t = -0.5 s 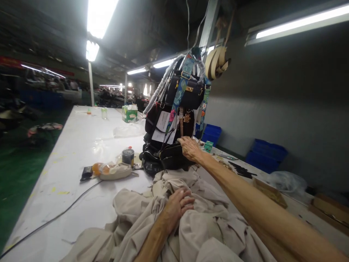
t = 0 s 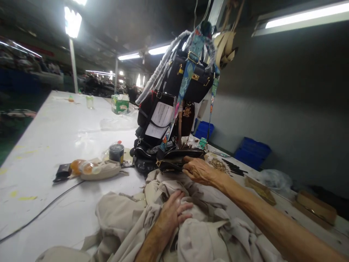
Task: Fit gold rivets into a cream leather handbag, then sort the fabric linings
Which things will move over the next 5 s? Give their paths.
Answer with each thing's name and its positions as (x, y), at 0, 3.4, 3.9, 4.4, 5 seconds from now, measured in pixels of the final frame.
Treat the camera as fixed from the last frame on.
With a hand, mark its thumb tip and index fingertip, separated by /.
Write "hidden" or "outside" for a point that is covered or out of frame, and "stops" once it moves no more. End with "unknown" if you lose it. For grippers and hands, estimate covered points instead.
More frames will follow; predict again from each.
keypad mobile phone: hidden (169, 170) (168, 197) (167, 245) (169, 256)
black zippered purse: (177, 160) (173, 169) stops
right hand: (184, 168)/(188, 173) (175, 181)/(173, 170) unknown

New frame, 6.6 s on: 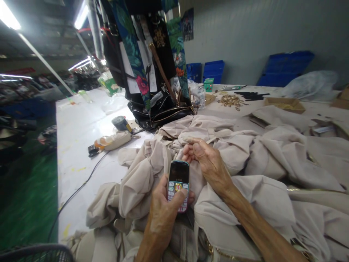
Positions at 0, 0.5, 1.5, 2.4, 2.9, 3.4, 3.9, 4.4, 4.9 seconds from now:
left hand: (189, 184)/(180, 176) (189, 185)/(180, 174) (189, 186)/(179, 173) (188, 185)/(180, 178) (189, 186)/(181, 178) (188, 186)/(180, 177) (183, 184)/(179, 178) (154, 175)/(175, 171) (156, 168)/(175, 165)
right hand: (194, 143)/(184, 143) (192, 144)/(181, 147) (192, 145)/(181, 149) (192, 145)/(182, 151) (191, 146)/(181, 151) (191, 146)/(181, 151) (187, 147)/(181, 151) (180, 155)/(174, 153) (205, 188)/(178, 157)

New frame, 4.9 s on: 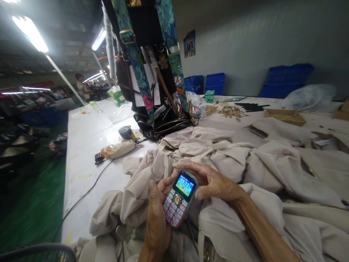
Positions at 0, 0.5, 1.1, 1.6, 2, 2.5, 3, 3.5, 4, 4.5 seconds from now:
keypad mobile phone: (180, 199) (191, 190) (196, 188) (183, 122) (173, 121) (174, 125) hidden hidden hidden hidden
left hand: (156, 178)/(174, 175) (155, 157)/(169, 159) (187, 178)/(189, 167) unknown
right hand: (197, 197)/(176, 168) (212, 191)/(189, 161) (221, 184)/(196, 158) (189, 119)/(192, 112) (170, 120)/(178, 116) (173, 124)/(176, 119) (173, 128)/(172, 128) (192, 152)/(193, 149) unknown

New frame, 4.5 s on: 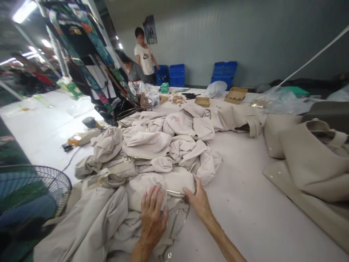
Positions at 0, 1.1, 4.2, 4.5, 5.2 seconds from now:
beige zippered fabric lining: (176, 183) outside outside (258, 254) outside
beige zippered fabric lining: (209, 166) (209, 166) (209, 166) (209, 166) (199, 165)
left hand: (162, 205)/(165, 191) (153, 231)/(174, 234) outside (219, 235)/(214, 240) (194, 166)/(194, 165)
right hand: (187, 186)/(193, 175) outside (267, 234)/(264, 236) (264, 225)/(260, 216) (291, 231)/(280, 221)

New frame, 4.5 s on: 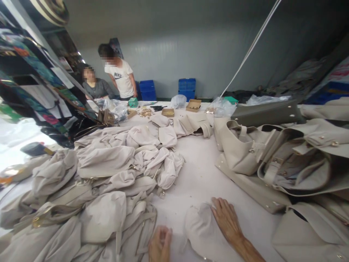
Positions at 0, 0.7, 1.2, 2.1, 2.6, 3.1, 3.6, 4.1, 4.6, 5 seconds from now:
beige zippered fabric lining: (206, 233) (207, 241) stops
beige zippered fabric lining: (170, 170) (159, 169) (154, 215) (164, 217) (165, 208) (166, 197) (152, 201) (163, 215) (151, 221) (166, 226)
left hand: (175, 228)/(173, 235) (146, 170)/(149, 170) (142, 213)/(147, 203) unknown
right hand: (214, 207)/(213, 201) (220, 203)/(218, 198) (182, 201)/(174, 176) (180, 203)/(183, 196) unknown

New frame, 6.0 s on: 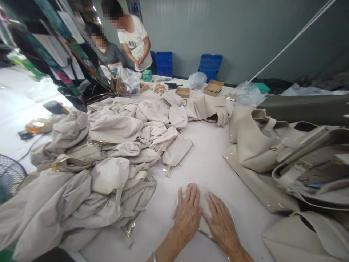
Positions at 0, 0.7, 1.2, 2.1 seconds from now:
beige zippered fabric lining: (177, 151) (181, 148) (180, 148) (154, 174)
left hand: (198, 205)/(200, 189) (172, 159)/(174, 155) (175, 164)/(174, 161) (167, 198)/(167, 187)
right hand: (206, 212)/(207, 196) (214, 209)/(209, 198) (199, 204)/(193, 205) (165, 183)/(163, 171)

